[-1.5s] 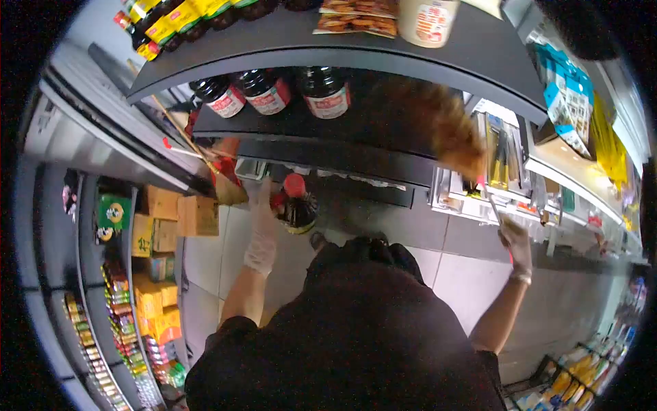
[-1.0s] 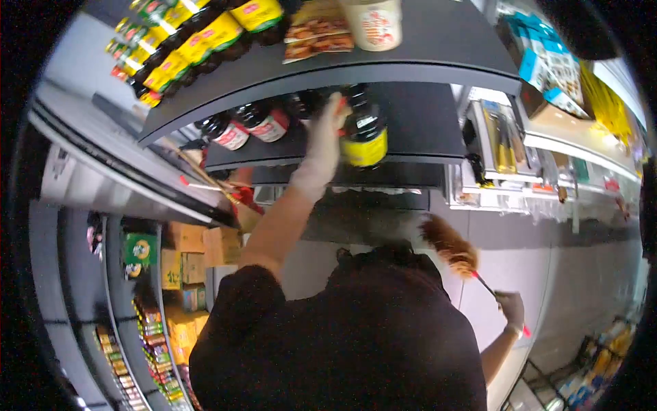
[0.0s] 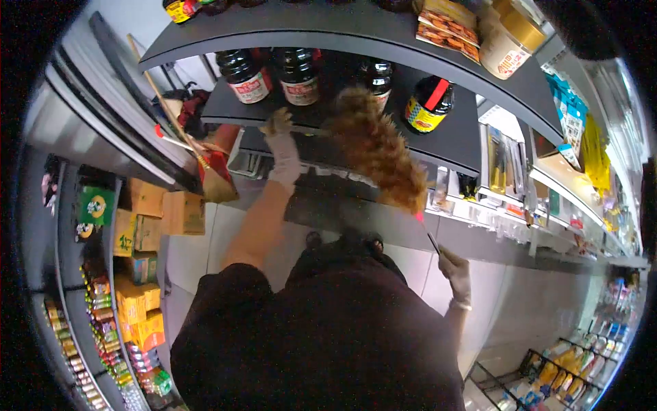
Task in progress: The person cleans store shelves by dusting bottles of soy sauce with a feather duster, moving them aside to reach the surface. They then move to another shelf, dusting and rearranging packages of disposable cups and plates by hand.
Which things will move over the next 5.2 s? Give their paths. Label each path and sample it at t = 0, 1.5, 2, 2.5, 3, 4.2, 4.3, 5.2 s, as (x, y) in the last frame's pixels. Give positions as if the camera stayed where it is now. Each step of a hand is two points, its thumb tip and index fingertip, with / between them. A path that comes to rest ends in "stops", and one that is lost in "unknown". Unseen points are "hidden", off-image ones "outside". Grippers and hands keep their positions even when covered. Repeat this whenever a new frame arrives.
brown feather duster with pink handle: (392, 170) (292, 200) (304, 151) (254, 95) (260, 89) (375, 291) (372, 309) (341, 285)
large soy sauce bottle with red and white label: (243, 74) (243, 77) (234, 79) (174, 109) (138, 159) (262, 270) (274, 295) (281, 274)
left hand: (275, 118)/(283, 111) (244, 53)/(231, 43) (226, 59)/(212, 47) (161, 107)/(142, 96) (136, 163)/(119, 144) (172, 356)/(206, 281) (188, 391)/(236, 339) (205, 321)/(269, 281)
right hand: (438, 259)/(436, 250) (358, 253)/(358, 246) (333, 236)/(333, 232) (252, 163)/(263, 146) (254, 164)/(261, 156) (308, 304)/(300, 292) (317, 322)/(312, 308) (312, 305)/(305, 290)

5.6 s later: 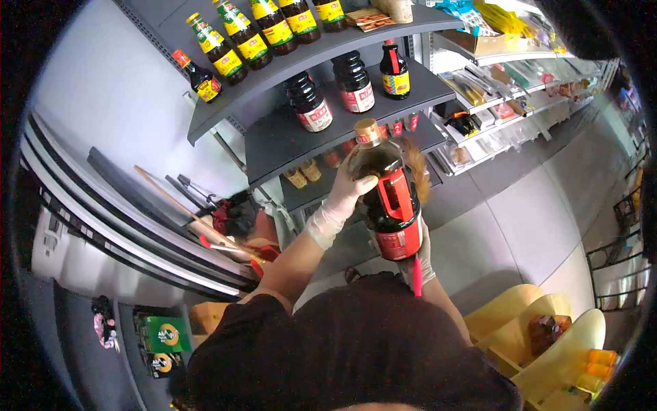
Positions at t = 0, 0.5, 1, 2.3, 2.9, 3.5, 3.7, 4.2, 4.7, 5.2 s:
brown feather duster with pink handle: (419, 180) (427, 241) (439, 260) hidden hidden hidden hidden hidden (482, 222) (472, 215)
large soy sauce bottle with red and white label: (387, 197) (393, 191) (403, 220) (509, 228) (521, 237) (525, 210) (531, 209) (534, 204) (438, 189) (425, 189)
left hand: (376, 177)/(375, 145) (397, 191)/(369, 139) (409, 221)/(400, 165) unknown
right hand: (421, 218)/(404, 208) (421, 217)/(403, 210) (423, 236)/(399, 233) (490, 246)/(475, 229) (454, 244)/(432, 240) (465, 229)/(445, 215) (462, 228)/(443, 213) (462, 226)/(443, 210) (470, 228)/(457, 211) (456, 222)/(443, 207)

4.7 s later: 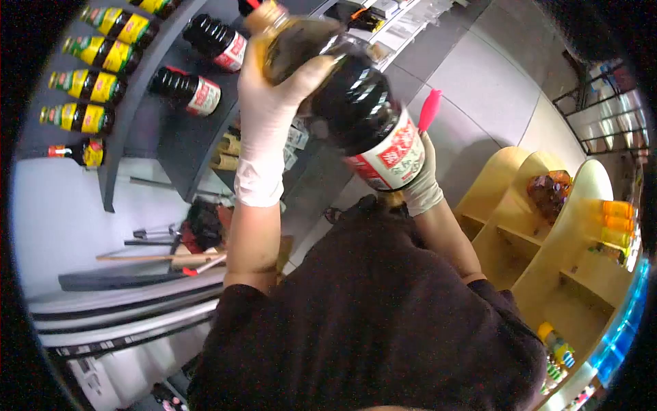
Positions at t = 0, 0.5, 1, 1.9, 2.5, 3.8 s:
brown feather duster with pink handle: (427, 113) (411, 109) (342, 197) (206, 243) (248, 259) (327, 165)
large soy sauce bottle with red and white label: (349, 103) (335, 111) (304, 74) outside outside outside
left hand: (329, 60)/(302, 26) (279, 83)/(273, 31) (181, 4)/outside unknown
right hand: (416, 125)/(391, 112) (396, 125)/(372, 117) (348, 96)/(318, 92) (148, 135)/(166, 100) (109, 115)/(162, 31) (301, 67)/(309, 1)

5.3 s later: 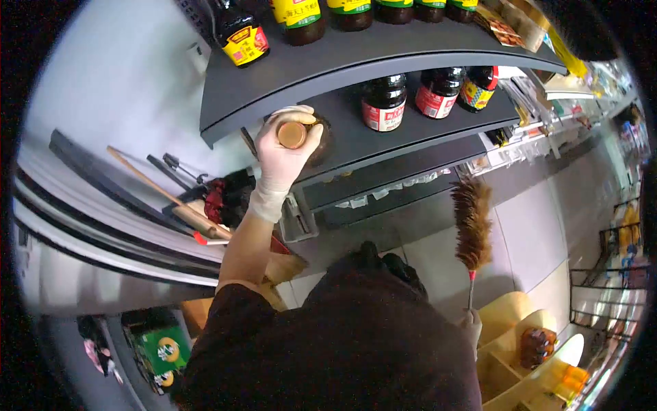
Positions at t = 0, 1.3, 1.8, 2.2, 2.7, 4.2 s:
brown feather duster with pink handle: (472, 238) (486, 214) (549, 199) (500, 96) (514, 182) (373, 237)
large soy sauce bottle with red and white label: (305, 140) (315, 121) (322, 120) stops
left hand: (316, 126)/(308, 118) (292, 75)/(288, 65) (329, 91)/(295, 85) (364, 164)/(334, 150) (391, 267)/(381, 254) (329, 303)/(326, 301)
right hand: (468, 313)/(465, 311) (497, 289)/(498, 282) (525, 242)/(524, 235) (522, 137)/(519, 131) (515, 228)/(514, 225) (401, 284)/(397, 278)

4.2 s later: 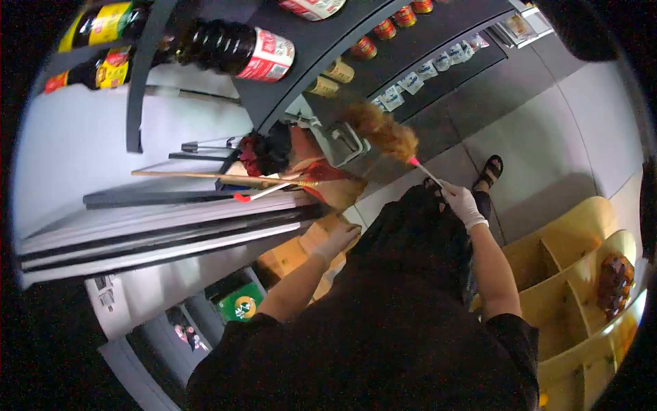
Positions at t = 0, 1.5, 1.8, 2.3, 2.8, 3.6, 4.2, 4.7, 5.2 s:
brown feather duster with pink handle: (395, 142) (393, 102) (458, 64) (441, 54) (486, 48) (482, 62) (526, 115) (446, 96) (408, 124)
left hand: (360, 232)/(360, 229) (408, 189)/(403, 185) (413, 185)/(406, 182) (418, 182)/(412, 179) (418, 184)/(411, 183) (415, 184)/(410, 181) stops
right hand: (444, 196)/(439, 188) (427, 116)/(425, 112) (448, 111)/(448, 105) (470, 87)/(471, 82) (484, 75)/(484, 71) (501, 102)/(500, 102) (497, 145)/(496, 145) (464, 150)/(463, 150) (451, 146)/(449, 147)

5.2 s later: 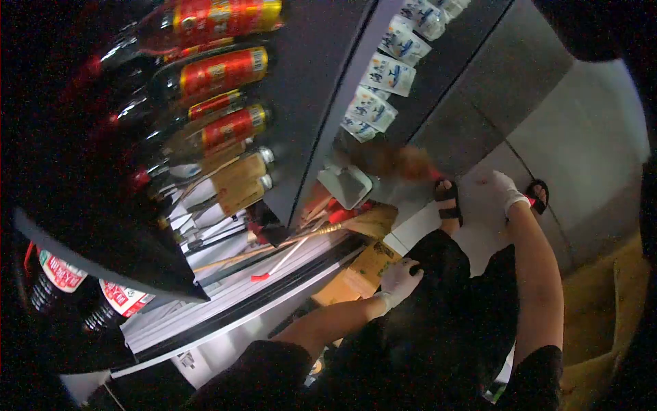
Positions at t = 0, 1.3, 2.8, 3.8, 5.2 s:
brown feather duster with pink handle: (406, 164) (373, 267) (279, 245) (130, 310) (122, 305)
flat mop with metal pole: hidden (163, 252) (163, 252) (163, 252) (182, 245)
left hand: (421, 271)/(415, 263) (324, 308)/(332, 304) (354, 320)/(363, 317) (261, 282)/(267, 277) (137, 244)/(140, 241)
right hand: (484, 185)/(482, 184) (428, 387)/(446, 372) (307, 297)/(320, 292) (170, 325)/(171, 319) (158, 314)/(153, 304)

